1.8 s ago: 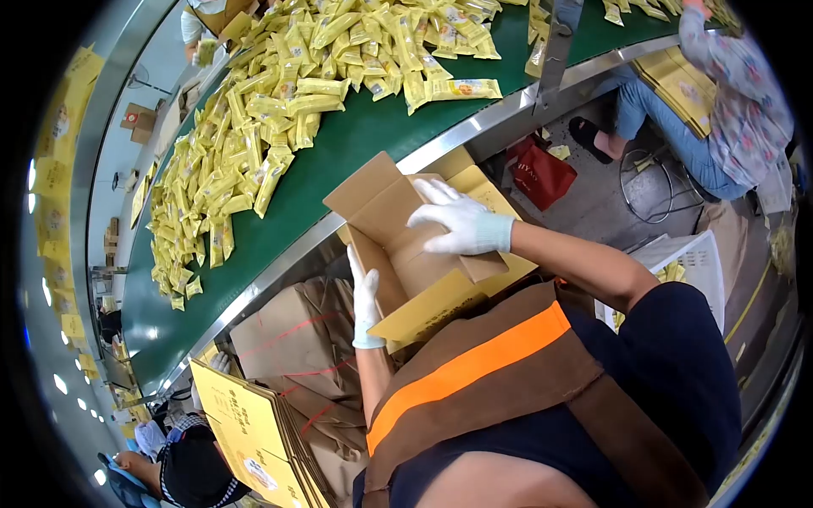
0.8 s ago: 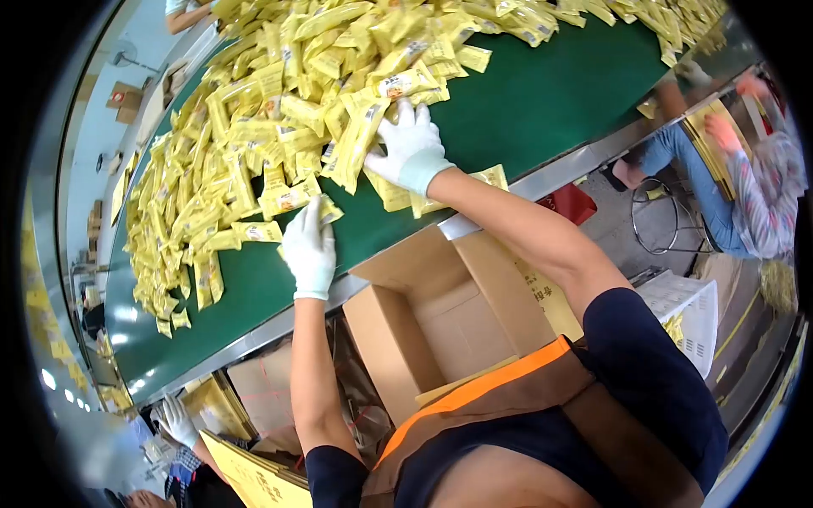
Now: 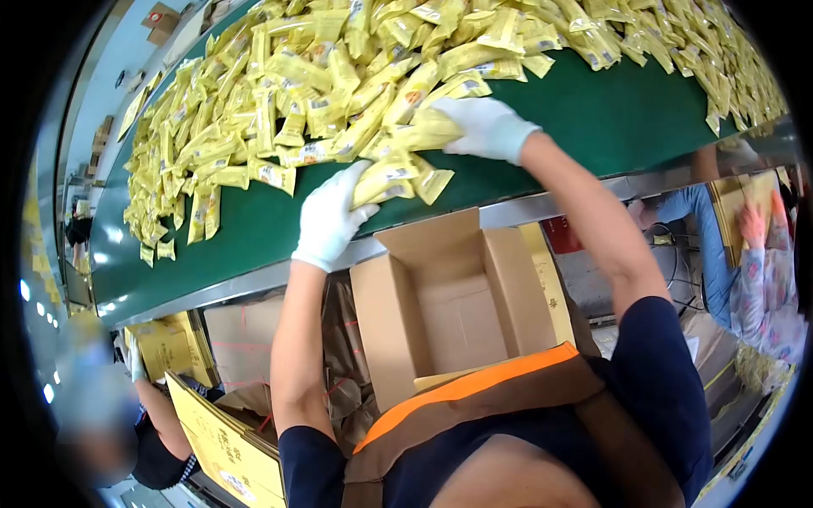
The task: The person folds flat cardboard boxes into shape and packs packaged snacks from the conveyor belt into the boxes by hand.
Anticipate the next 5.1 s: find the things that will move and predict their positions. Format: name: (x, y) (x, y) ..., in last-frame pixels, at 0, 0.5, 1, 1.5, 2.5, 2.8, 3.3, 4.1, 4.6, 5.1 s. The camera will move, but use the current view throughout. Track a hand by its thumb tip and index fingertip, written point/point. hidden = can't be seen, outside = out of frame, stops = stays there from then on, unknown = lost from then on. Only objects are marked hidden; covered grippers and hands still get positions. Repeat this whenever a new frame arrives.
bunch of yellow snack packets: (432, 127) (472, 123) (483, 108) (501, 137) (462, 146) (495, 149) (502, 149) (488, 151) (537, 112) (488, 318)
bunch of yellow snack packets: (379, 182) (328, 200) (368, 182) (365, 185) (389, 211) (377, 184) (410, 180) (370, 178) (377, 184) (345, 209)
left hand: (370, 208)/(359, 163) (319, 219)/(308, 196) (373, 224)/(348, 165) (374, 206)/(342, 166) (387, 248)/(373, 196) (381, 215)/(362, 171) (418, 210)/(401, 152) (385, 214)/(352, 151) (388, 225)/(351, 152) (302, 230)/(376, 162)
right hand: (453, 143)/(441, 109) (470, 135)/(477, 114) (488, 140)/(485, 96) (511, 169)/(509, 125) (482, 173)/(456, 119) (513, 187)/(492, 127) (520, 191)/(506, 129) (503, 183)/(492, 126) (533, 137)/(499, 112) (502, 351)/(469, 298)

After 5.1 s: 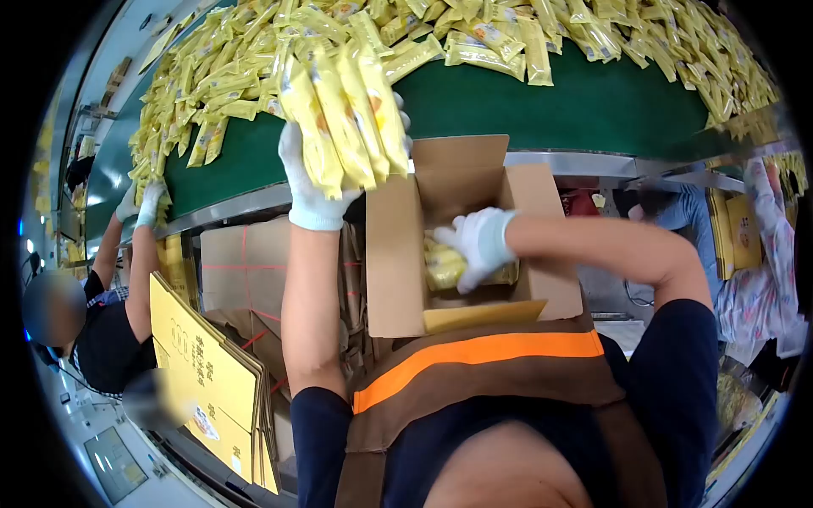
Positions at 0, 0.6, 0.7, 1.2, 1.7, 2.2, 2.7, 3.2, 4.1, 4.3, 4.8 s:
bunch of yellow snack packets: (460, 263) (464, 286) (464, 288) (466, 291) (490, 296) (508, 271) stops
bunch of yellow snack packets: (343, 121) (460, 144) (432, 116) (465, 158) (495, 224) (502, 218) stops
bunch of yellow snack packets: hidden hidden hidden hidden hidden hidden hidden hidden (606, 59) (603, 85) (653, 87)
bunch of yellow snack packets: hidden hidden hidden hidden hidden hidden (404, 80) (458, 74) (443, 102) (445, 107) (446, 120)
left hand: (305, 118)/(376, 87) (440, 158)/(469, 126) (370, 111)/(451, 87) (450, 176)/(482, 124) (485, 238)/(509, 205) (457, 81)/(454, 59) (399, 102)/(391, 76) (467, 87)/(441, 47) (440, 118)/(431, 82) (438, 123)/(434, 90) (440, 146)/(435, 92)
right hand: (469, 291)/(444, 241) (480, 307)/(448, 249) (480, 308)/(450, 252) (477, 297)/(455, 265) (496, 304)/(480, 297) (498, 39)/(489, 35) (486, 40)/(485, 25) (547, 109)/(548, 81) (613, 62)/(618, 65) (599, 99)/(613, 89) (641, 85)/(647, 94)

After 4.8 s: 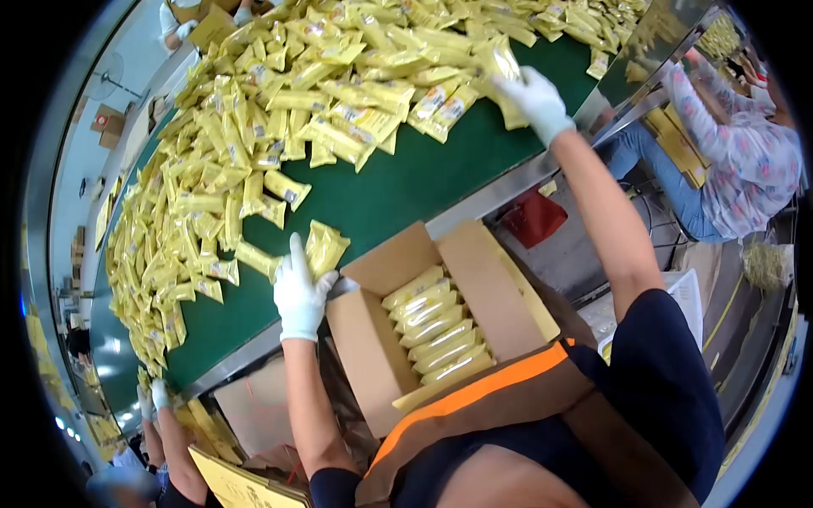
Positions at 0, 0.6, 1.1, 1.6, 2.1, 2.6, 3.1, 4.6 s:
bunch of yellow snack packets: (503, 79) (476, 148) (475, 160) (472, 158) (451, 128) (453, 160) (453, 164) (450, 319)
bunch of yellow snack packets: (323, 251) (304, 228) (239, 266) (264, 257) (270, 261) (281, 262) (296, 249) (355, 248)
left hand: (331, 275)/(299, 234) (315, 257)/(280, 237) (247, 268)/(232, 266) (278, 268)/(248, 256) (282, 272)/(251, 258) (294, 270)/(250, 245) (308, 269)/(267, 229) (343, 308)/(345, 249)
right hand: (485, 89)/(505, 88) (480, 178)/(481, 127) (492, 181)/(466, 136) (485, 185)/(476, 138) (471, 162)/(448, 115) (481, 190)/(449, 140) (484, 201)/(453, 149) (463, 356)/(417, 319)

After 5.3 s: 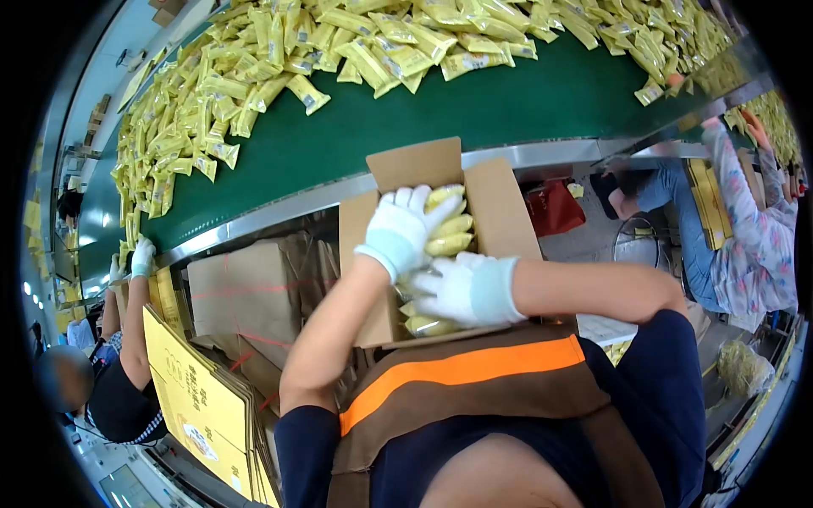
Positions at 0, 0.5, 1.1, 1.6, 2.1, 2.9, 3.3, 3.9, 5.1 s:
yellow cardboard box: (438, 251) (438, 251) (438, 251) (438, 251) (438, 251) (438, 251) (438, 251) (460, 247) hidden
yellow cardboard box: (539, 269) (539, 269) (539, 269) (539, 269) (539, 269) hidden hidden hidden (473, 223)
bunch of yellow snack packets: (434, 302) (453, 281) (453, 281) (453, 281) (453, 281) (453, 281) (453, 281) hidden hidden
bunch of yellow snack packets: hidden hidden (455, 107) (453, 100) (454, 83) (482, 104) (452, 231) (465, 264) hidden
bunch of yellow snack packets: hidden hidden (369, 159) (346, 98) (363, 103) (382, 115) (366, 113) (480, 206) hidden
left hand: (431, 257)/(457, 196) (461, 283)/(472, 224) (368, 173)/(357, 141) (349, 111)/(336, 85) (366, 119)/(355, 88) (377, 142)/(372, 98) (351, 111)/(362, 92) (477, 223)/(489, 179) (447, 236)/(444, 211)
right hand: (456, 323)/(426, 304) (395, 49)/(400, 18) (482, 136)/(471, 106) (434, 137)/(432, 123) (466, 103)/(466, 88) (493, 117)/(482, 86) (476, 232)/(445, 210) (552, 216)/(528, 204) unknown

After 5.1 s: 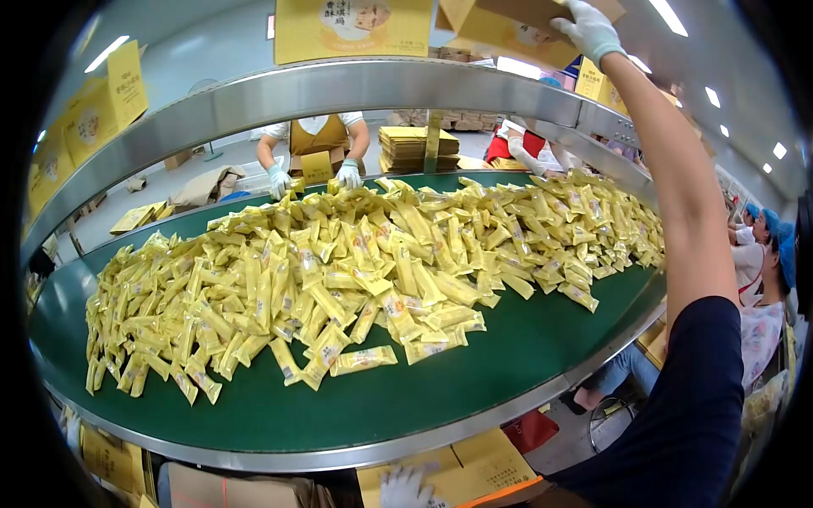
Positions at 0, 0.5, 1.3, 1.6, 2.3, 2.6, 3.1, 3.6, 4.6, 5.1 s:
yellow cardboard box: (527, 28) (473, 29) (761, 155) stops
yellow cardboard box: (447, 472) (450, 472) (460, 489) (479, 485) (487, 483) (499, 475) (487, 484) (461, 483) (458, 474) (476, 482)
left hand: (427, 488)/(421, 468) (428, 489)/(422, 468) (396, 499)/(377, 485) outside/(357, 490) (418, 502)/(393, 472) outside/(442, 474) (508, 497)/(490, 450) (438, 475)/(435, 456) (466, 501)/(447, 464) (361, 396)/(328, 377)
right hand: (555, 22)/outside (507, 42)/(502, 24) (516, 454)/(511, 441) (556, 460)/(558, 431) (543, 440)/(547, 431) (501, 491)/(495, 490) (515, 478)/(513, 471) (543, 462)/(523, 456) (502, 483)/(494, 467) (509, 363)/(503, 350)

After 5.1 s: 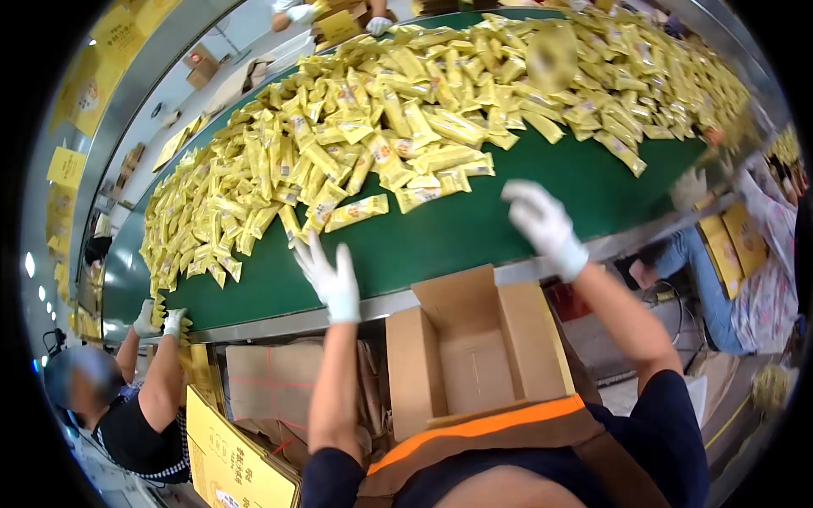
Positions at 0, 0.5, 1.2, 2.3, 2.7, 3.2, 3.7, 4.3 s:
bunch of yellow snack packets: hidden (368, 202) (384, 231) (400, 238) (400, 236) (415, 241) (460, 220) (410, 203)
bunch of yellow snack packets: hidden hidden hidden (480, 242) (511, 229) (507, 210) (491, 179) (530, 201)
left hand: (344, 251)/(311, 234) (385, 214)/(359, 196) (395, 227)/(378, 211) (398, 254)/(389, 229) (400, 252)/(392, 226) (414, 258)/(402, 226) (457, 245)/(449, 207) (424, 213)/(397, 189)
right hand: (508, 216)/(504, 199) (426, 175)/(420, 145) (332, 206)/(324, 206) (506, 249)/(501, 232) (518, 238)/(521, 215) (515, 221)/(519, 196) (501, 191)/(501, 167) (538, 223)/(534, 184)

